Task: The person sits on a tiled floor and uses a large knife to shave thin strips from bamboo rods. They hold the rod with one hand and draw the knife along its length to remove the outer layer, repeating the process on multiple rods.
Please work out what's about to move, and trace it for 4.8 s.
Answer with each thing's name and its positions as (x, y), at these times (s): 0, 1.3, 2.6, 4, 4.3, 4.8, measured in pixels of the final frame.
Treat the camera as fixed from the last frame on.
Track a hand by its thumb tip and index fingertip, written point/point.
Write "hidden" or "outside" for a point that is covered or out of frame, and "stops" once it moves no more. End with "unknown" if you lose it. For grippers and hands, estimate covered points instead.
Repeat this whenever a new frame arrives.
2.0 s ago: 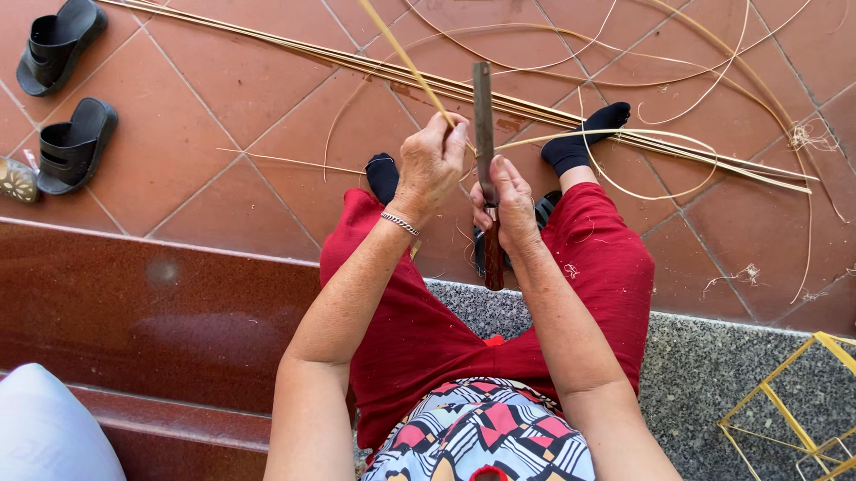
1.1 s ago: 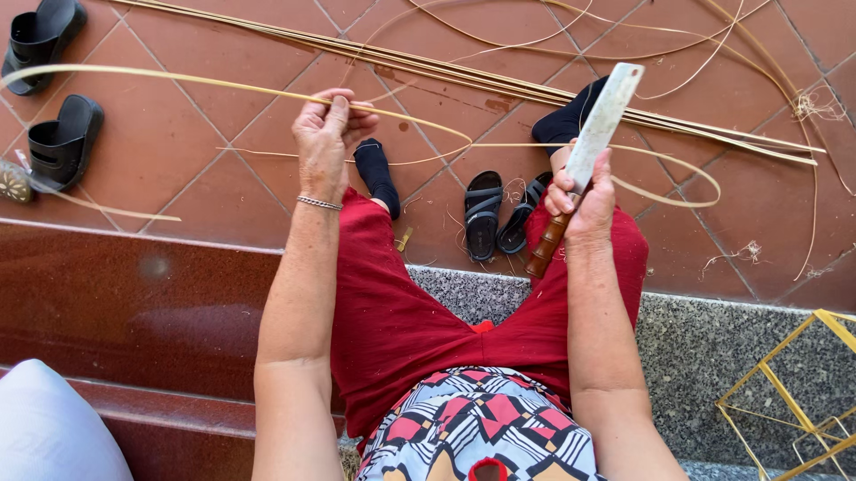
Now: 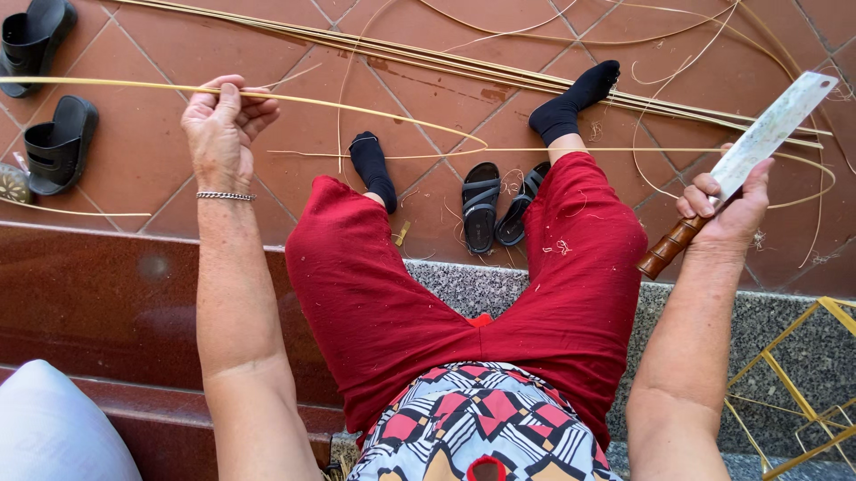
large knife with wooden handle: (736, 174) (494, 158) (472, 164) (513, 149) (553, 131) (533, 194)
long bamboo strip: (167, 87) (138, 81) (270, 96) (224, 124) (209, 110) (375, 34)
thin curled bamboo strip: (776, 155) (692, 71) (690, 73) (649, 31) (660, 10) (721, 70)
left hand: (222, 63)/(235, 62) (95, 78)/(112, 74) (445, 141)/(451, 128) (274, 117)/(275, 117) (251, 98)/(253, 97) (261, 82)/(271, 81)
right hand: (791, 154)/(728, 146) (509, 130)/(482, 152) (476, 144)/(462, 153) (522, 115)/(502, 127) (570, 104)/(543, 113) (540, 164)/(519, 179)

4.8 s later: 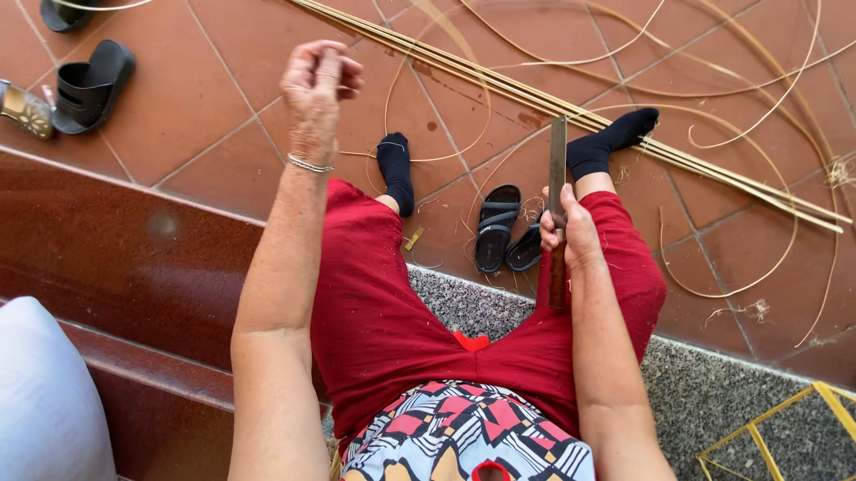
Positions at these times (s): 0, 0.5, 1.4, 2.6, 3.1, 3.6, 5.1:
large knife with wooden handle: (558, 211) (600, 235) (580, 223) (554, 354) (493, 375) (537, 355) (513, 342)
long bamboo strip: (448, 27) (507, 29) (515, 29) (744, 264) (740, 297) (715, 278) (707, 220)
left hand: (331, 49)/(340, 50) (429, 138)/(433, 137) (451, 130)/(453, 124) (438, 335)/(450, 326) (466, 335)/(474, 329) (458, 342)/(466, 336) (459, 325)/(464, 316)
right hand: (572, 183)/(546, 193) (617, 213)/(584, 213) (590, 208)/(585, 212) (558, 346)/(561, 300) (493, 362)/(488, 329) (536, 343)/(534, 323) (510, 324)/(512, 301)

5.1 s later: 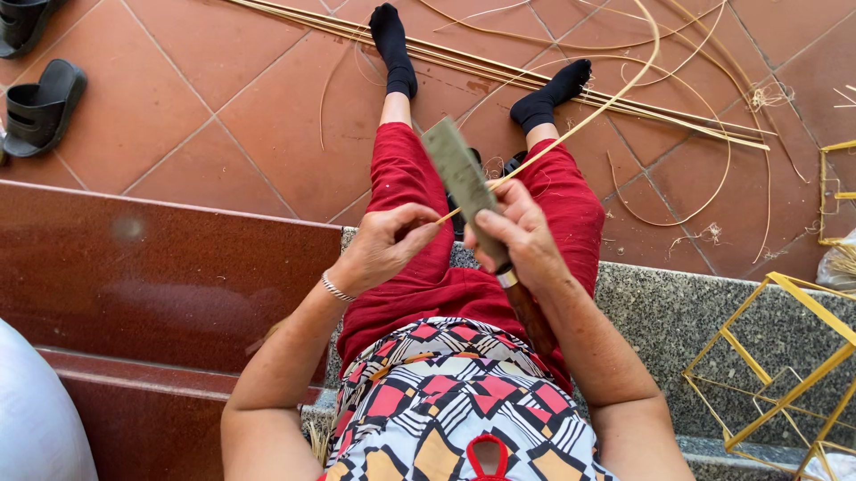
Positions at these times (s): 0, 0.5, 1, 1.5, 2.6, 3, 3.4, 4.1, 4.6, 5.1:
large knife with wooden handle: (490, 234) (494, 221) (512, 214) (461, 228) (478, 212) (486, 204) (542, 175) (472, 230) (489, 222) (523, 207)
long bamboo strip: (654, 53) (609, 59) (619, 60) (605, 44) (575, 61) (580, 65) (613, 84) (606, 72) (610, 92) (613, 107)
left hand: (432, 229)/(436, 222) (403, 239)/(410, 234) (350, 269)/(360, 263) (377, 261)/(384, 248) (355, 270)/(364, 265) (331, 281)/(341, 276) (267, 291)/(277, 288) (431, 215)/(438, 212) (424, 223)/(433, 218) (399, 238)/(411, 235)
right hand: (483, 212)/(482, 192) (487, 199)/(482, 187) (510, 187)/(505, 177) (455, 206)/(453, 193) (474, 193)/(469, 179) (487, 180)/(482, 171) (545, 151)/(537, 143) (468, 208)/(465, 189) (488, 201)/(484, 184) (527, 184)/(520, 168)

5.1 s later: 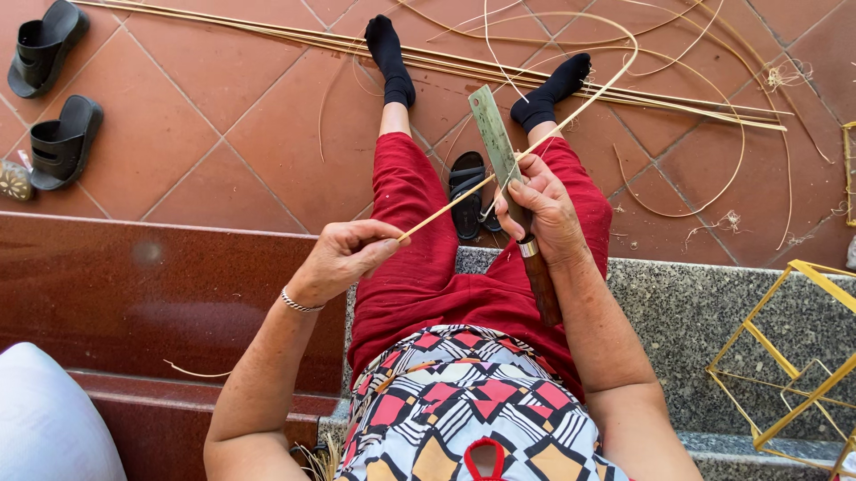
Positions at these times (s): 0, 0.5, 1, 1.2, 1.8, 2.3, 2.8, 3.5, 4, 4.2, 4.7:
large knife with wooden handle: (515, 204) (540, 191) (490, 226) (511, 216) (559, 196) (528, 200) (539, 209) (630, 193) (650, 245) (608, 268) (516, 255)
long bamboo strip: (595, 96) (608, 113) (569, 134) (562, 142) (492, 193) (468, 197) (458, 213) (379, 211) (369, 180) (373, 181) (364, 220)
left hand: (393, 246)/(405, 242) (351, 259)/(365, 254) (434, 225)/(440, 218) (419, 232)/(429, 227) (357, 259)/(368, 251) (394, 236)/(402, 219) (446, 220)/(455, 214) (349, 225)/(358, 223) (358, 185)/(366, 179) (366, 187)/(372, 179) (448, 212)/(449, 205)
right hand: (516, 182)/(508, 165) (541, 169)/(543, 147) (489, 205)/(488, 188) (514, 192)/(510, 179) (565, 175)/(558, 156) (532, 189)/(535, 172) (546, 189)/(546, 176) (640, 173)/(640, 152) (689, 203)/(676, 201) (620, 227)/(605, 224) (519, 232)/(512, 194)

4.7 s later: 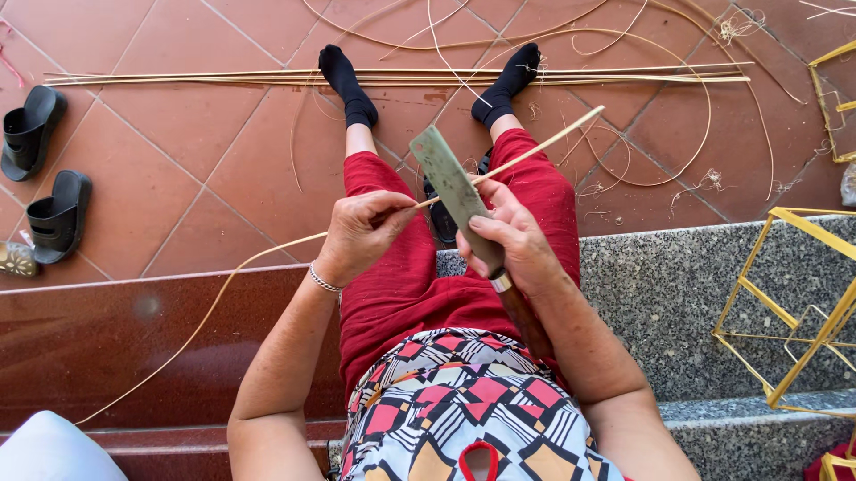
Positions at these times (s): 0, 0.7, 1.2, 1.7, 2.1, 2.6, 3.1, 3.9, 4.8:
large knife with wooden handle: (481, 243) (525, 224) (573, 205) (497, 240) (534, 222) (612, 198) (504, 232) (626, 203) (548, 257)
long bamboo strip: (328, 234) (295, 245) (276, 230) (301, 232) (284, 220) (266, 197) (271, 165) (267, 229) (306, 264)
left hand: (410, 213)/(410, 205) (384, 238)/(383, 229) (334, 230)/(333, 222) (459, 221)/(469, 204) (436, 229)/(446, 215) (377, 226)/(384, 214) (471, 221)/(483, 202) (434, 204)/(443, 189) (444, 151)/(445, 154)
right hand: (478, 220)/(469, 184) (524, 197)/(520, 179) (578, 176)/(579, 157) (497, 213)/(497, 188) (535, 200)/(537, 175) (617, 174)/(625, 148) (509, 213)/(512, 184) (643, 166)/(628, 144) (573, 220)/(539, 193)

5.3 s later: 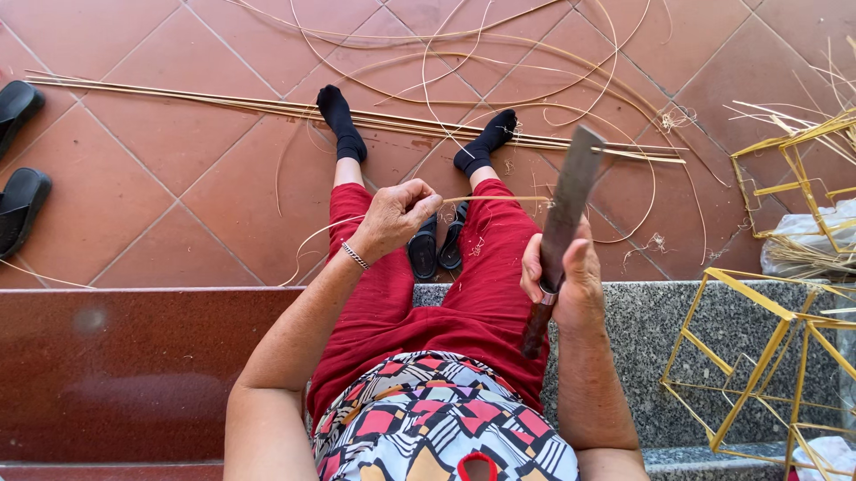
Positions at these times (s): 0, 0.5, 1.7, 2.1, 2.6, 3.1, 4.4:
large knife with wooden handle: (558, 247) (545, 269) (570, 278) (550, 285) (549, 289) stops
long bamboo strip: (290, 279) (293, 269) (298, 246) (309, 276) (309, 269) (315, 265) (312, 263)
left hand: (436, 200)/(434, 204) (506, 230)/(503, 222) (508, 260)/(526, 234) (502, 247)/(501, 245) (508, 256)/(503, 255) (510, 258)/(507, 256) (513, 263)/(504, 259)
right hand: (588, 243)/(555, 198) (580, 243)/(518, 218) (614, 249)/(556, 212) (581, 273)/(527, 237) (578, 281)/(517, 248) (586, 282)/(520, 252) (580, 286)/(520, 260)

